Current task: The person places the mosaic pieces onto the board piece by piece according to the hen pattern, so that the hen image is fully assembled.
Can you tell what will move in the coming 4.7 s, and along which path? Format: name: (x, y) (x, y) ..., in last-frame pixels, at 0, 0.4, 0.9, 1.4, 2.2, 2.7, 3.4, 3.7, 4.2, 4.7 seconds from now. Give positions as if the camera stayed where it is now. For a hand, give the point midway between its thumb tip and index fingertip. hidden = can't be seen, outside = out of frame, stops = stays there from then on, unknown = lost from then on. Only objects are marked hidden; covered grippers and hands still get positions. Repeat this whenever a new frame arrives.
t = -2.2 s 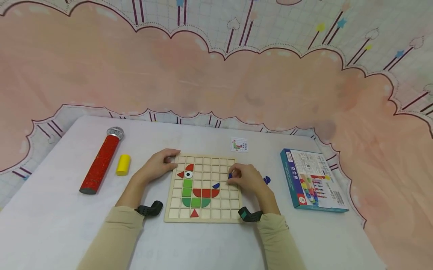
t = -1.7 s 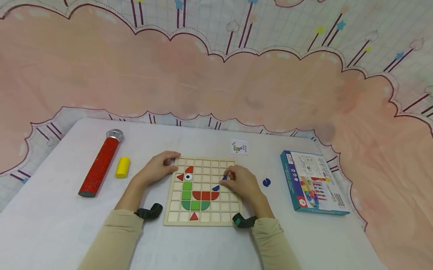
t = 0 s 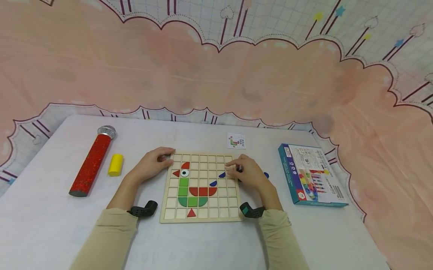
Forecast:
blue half-circle mosaic piece: hidden (241, 175) (241, 175) (241, 175) (240, 175) (236, 172) (229, 173) stops
right hand: (222, 170) (237, 170) (237, 174) (237, 176) (237, 177) (232, 174) (226, 174) (225, 175) (227, 175) (232, 171)

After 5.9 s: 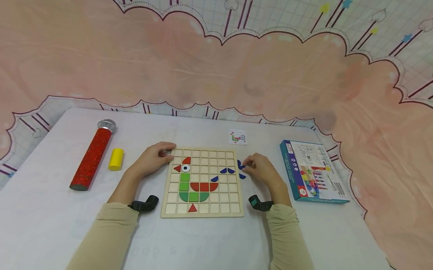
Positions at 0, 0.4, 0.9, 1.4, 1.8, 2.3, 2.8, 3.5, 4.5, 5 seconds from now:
blue half-circle mosaic piece: (242, 167) (242, 164) (228, 172) (224, 179) stops
blue half-circle mosaic piece: (242, 176) (242, 176) (242, 176) (242, 176) (242, 176) (242, 176) (242, 176) (242, 176) (241, 174) (233, 178)
right hand: (238, 168) (239, 166) (225, 173) (220, 179) (218, 180) (218, 180) (219, 180) (238, 173) (238, 175) (231, 178)

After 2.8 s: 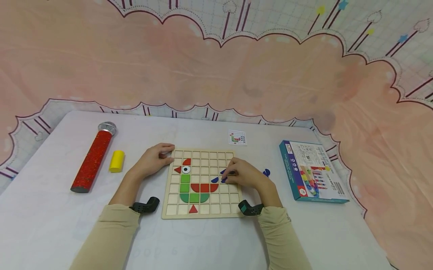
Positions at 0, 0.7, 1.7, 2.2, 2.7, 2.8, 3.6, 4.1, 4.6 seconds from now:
blue half-circle mosaic piece: (242, 177) (242, 177) (241, 174) (233, 178) stops
right hand: (219, 180) (238, 174) (238, 175) (231, 179) (229, 180) (229, 180) (227, 174) (235, 163) (233, 164)

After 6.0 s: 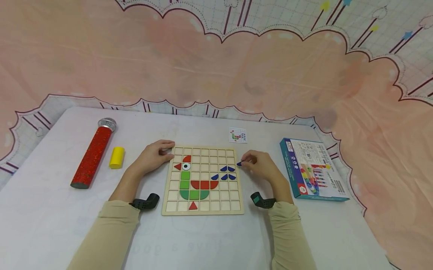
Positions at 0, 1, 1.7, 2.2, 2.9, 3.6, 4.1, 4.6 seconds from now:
blue half-circle mosaic piece: (239, 164) (225, 181) (224, 185) stops
right hand: (236, 163) (222, 180) (221, 184) (219, 186) (221, 186) (259, 166) stops

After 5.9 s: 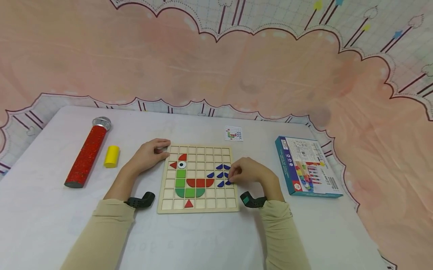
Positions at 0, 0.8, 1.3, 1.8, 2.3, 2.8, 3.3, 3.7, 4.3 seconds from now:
blue half-circle mosaic piece: hidden hidden hidden hidden hidden (258, 169) (244, 169) (244, 169) (236, 176)
right hand: (225, 180) (225, 185) (226, 185) (224, 185) (233, 167) (248, 166) (239, 170) (237, 171) (231, 179)

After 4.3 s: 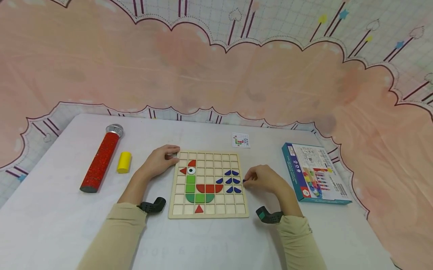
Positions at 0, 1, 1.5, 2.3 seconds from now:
blue half-circle mosaic piece: (245, 181) (239, 198) stops
right hand: (240, 184) (237, 198) (237, 197) unknown

